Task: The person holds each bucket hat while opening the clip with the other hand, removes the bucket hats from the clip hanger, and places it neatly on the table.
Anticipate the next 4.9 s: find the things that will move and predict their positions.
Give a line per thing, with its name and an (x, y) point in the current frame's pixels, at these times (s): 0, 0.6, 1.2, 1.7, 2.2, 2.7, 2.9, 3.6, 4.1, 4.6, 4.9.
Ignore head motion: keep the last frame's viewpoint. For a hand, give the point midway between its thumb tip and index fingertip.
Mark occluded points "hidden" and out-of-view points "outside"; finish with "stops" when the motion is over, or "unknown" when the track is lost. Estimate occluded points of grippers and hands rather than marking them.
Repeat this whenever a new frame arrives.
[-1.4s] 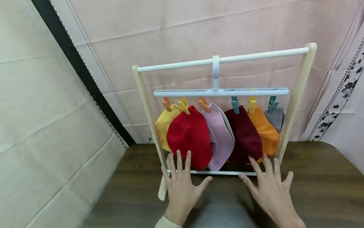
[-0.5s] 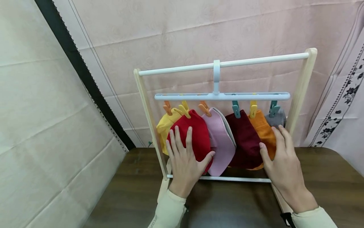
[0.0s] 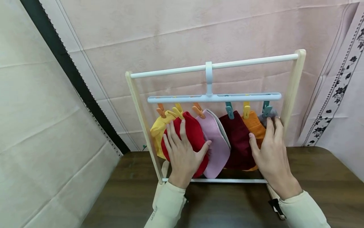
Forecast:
gray bucket hat: (267, 119) (264, 123) (256, 126) (251, 131) (243, 133) (239, 135) (240, 136) (241, 135) stops
light blue clip hanger: (210, 98) (207, 98) (196, 99) (191, 100) (183, 100) stops
red bucket hat: (188, 138) (182, 138) (175, 138) (168, 134) (161, 132) (161, 138) stops
maroon bucket hat: (238, 141) (238, 141) (238, 141) (238, 141) (238, 141) (238, 141) (212, 142) (201, 134) stops
left hand: (194, 131) (188, 129) (179, 130) (179, 130) (175, 132) (199, 133) (207, 133) (234, 129) (233, 120) stops
right hand: (258, 126) (262, 122) (255, 124) (251, 128) (245, 129) (243, 129) (239, 132) stops

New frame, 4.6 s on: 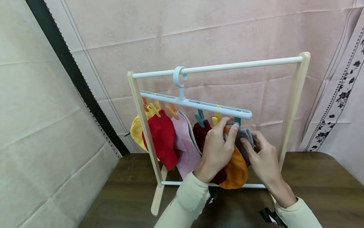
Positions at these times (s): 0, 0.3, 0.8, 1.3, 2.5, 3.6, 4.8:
gray bucket hat: (245, 138) (245, 138) (244, 141) (243, 144) (254, 154) (245, 160) (231, 158)
red bucket hat: (163, 139) (163, 139) (163, 139) (163, 139) (163, 139) (163, 139) (153, 140)
pink bucket hat: (187, 144) (187, 144) (187, 144) (187, 144) (187, 144) (187, 144) (184, 137)
left hand: (236, 122) (236, 120) (236, 121) (236, 121) (237, 122) (238, 150) (181, 135)
right hand: (240, 136) (240, 136) (239, 136) (240, 136) (253, 141) (242, 142) (228, 141)

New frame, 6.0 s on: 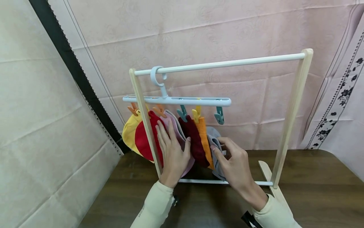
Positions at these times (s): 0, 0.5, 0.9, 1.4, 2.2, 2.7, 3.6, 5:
gray bucket hat: (216, 152) (225, 154) (236, 149) (243, 147) (254, 154) (250, 163) (245, 174) (245, 186)
pink bucket hat: (176, 132) (177, 145) stops
left hand: (179, 128) (196, 138) (222, 161) (241, 182) (238, 185) (233, 199) (228, 211) (228, 201)
right hand: (211, 145) (228, 139) (246, 129) (257, 125) (264, 123) (259, 124) (252, 138) (244, 163)

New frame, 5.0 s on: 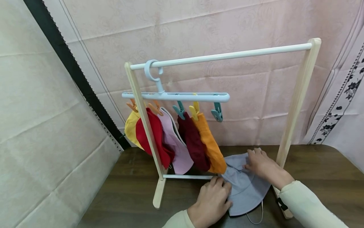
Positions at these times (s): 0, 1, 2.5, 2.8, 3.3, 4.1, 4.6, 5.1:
gray bucket hat: (246, 183) (245, 182) (245, 191) stops
yellow bucket hat: (131, 129) (131, 129) (131, 129) (131, 129) (131, 129) (131, 129) (131, 129) (150, 126)
light blue clip hanger: (163, 96) (163, 96) (163, 96) (163, 96) (168, 96) (189, 94) (197, 93) (203, 93)
red bucket hat: (154, 137) (154, 137) (154, 137) (154, 137) (154, 137) (154, 137) (174, 135) (180, 140)
pink bucket hat: (176, 142) (176, 142) (172, 133) (173, 133) (177, 131) (192, 137) (221, 145) (221, 145)
maroon bucket hat: (194, 142) (194, 142) (194, 142) (192, 140) (200, 141) (220, 142) (227, 141) (234, 141)
orange bucket hat: (210, 144) (210, 144) (207, 138) (207, 138) (215, 138) (240, 134) (250, 130) (257, 130)
left hand: (229, 198) (232, 203) (181, 138) (179, 136) (181, 134) (194, 135) (174, 121) (166, 117)

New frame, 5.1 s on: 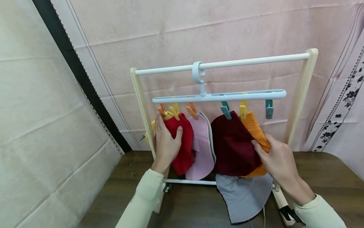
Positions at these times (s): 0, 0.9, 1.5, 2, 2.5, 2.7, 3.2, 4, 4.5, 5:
yellow bucket hat: (152, 129) (171, 122) (173, 127) (177, 128) (174, 134) (172, 136) (173, 136) (200, 142) (201, 146) (193, 143)
light blue clip hanger: (204, 98) (215, 98) (220, 97) (228, 96) (232, 96) (234, 96) (236, 95) (246, 93) (248, 94) (245, 94)
red bucket hat: (181, 142) (187, 146) (190, 148) (194, 149) (201, 151) (201, 151) (201, 151) (201, 151) (201, 151) (206, 156)
pink bucket hat: (202, 146) (202, 146) (202, 146) (202, 146) (202, 146) (202, 146) (202, 146) (242, 141) (246, 137) (246, 137)
maroon bucket hat: (234, 145) (241, 147) (243, 144) (246, 143) (255, 144) (270, 131) stops
orange bucket hat: (257, 134) (282, 108) stops
left hand: (168, 120) (173, 122) (175, 127) (177, 125) (183, 129) (185, 129) (188, 129) (201, 136) (204, 141) (198, 141)
right hand: (254, 141) (257, 125) (249, 113) (251, 110) (258, 104) (254, 115) (230, 136) (241, 131) (230, 140) (208, 149)

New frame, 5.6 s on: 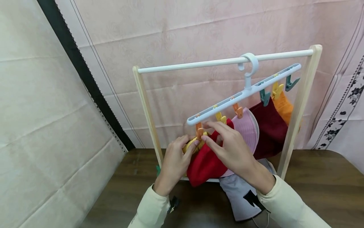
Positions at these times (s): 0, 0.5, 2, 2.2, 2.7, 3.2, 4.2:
yellow bucket hat: (193, 144) (191, 145) (186, 152) (187, 152) (186, 153) (177, 155) (170, 166)
light blue clip hanger: (248, 92) (248, 91) (254, 92) (255, 92) (270, 91) stops
red bucket hat: (206, 160) (206, 160) (219, 143) (220, 142) (229, 139) (226, 144) (226, 144)
left hand: (199, 141) (198, 143) (188, 142) (187, 142) (184, 140) (171, 131) (155, 136)
right hand: (202, 133) (199, 131) (196, 153) (202, 150) (211, 145) (195, 163) (186, 189)

